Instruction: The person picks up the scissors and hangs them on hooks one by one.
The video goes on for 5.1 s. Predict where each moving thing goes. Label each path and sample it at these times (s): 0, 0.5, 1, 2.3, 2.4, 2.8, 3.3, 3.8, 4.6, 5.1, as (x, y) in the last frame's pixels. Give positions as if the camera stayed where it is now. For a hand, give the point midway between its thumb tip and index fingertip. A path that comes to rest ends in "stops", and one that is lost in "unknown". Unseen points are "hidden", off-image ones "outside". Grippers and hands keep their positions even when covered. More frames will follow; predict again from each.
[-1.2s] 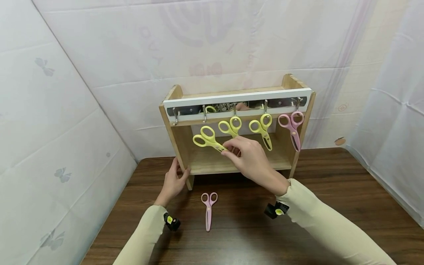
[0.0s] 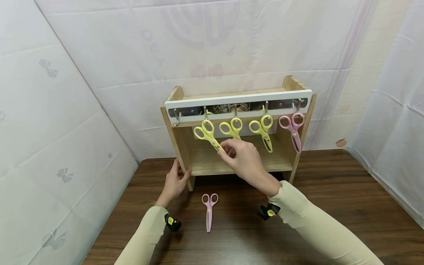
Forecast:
right hand: (213, 151) (212, 154) (209, 154) (212, 170) (210, 179) (203, 204) (201, 216) (202, 221) (203, 223) (216, 221)

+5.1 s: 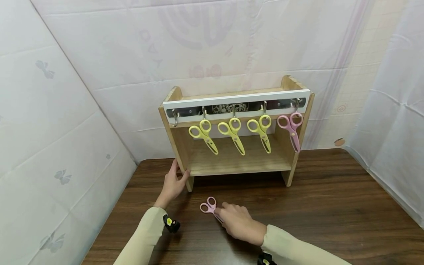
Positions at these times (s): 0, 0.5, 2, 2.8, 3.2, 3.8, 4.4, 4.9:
pink scissors: (213, 211) (220, 211) (220, 208) (220, 204) (212, 187) (191, 157) (181, 142) (185, 140)
right hand: (215, 221) (226, 218) (230, 214) (230, 207) (223, 188) (203, 164) (190, 152) (192, 152)

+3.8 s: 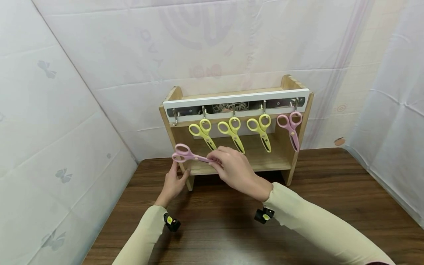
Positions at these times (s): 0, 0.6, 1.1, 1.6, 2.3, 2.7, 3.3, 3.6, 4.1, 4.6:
pink scissors: (191, 156) (182, 141) (185, 139) (182, 140) (181, 139) stops
right hand: (203, 163) (190, 151) (193, 152) (190, 157) (186, 154) (186, 155) (184, 154) (184, 153) (187, 153) (190, 156)

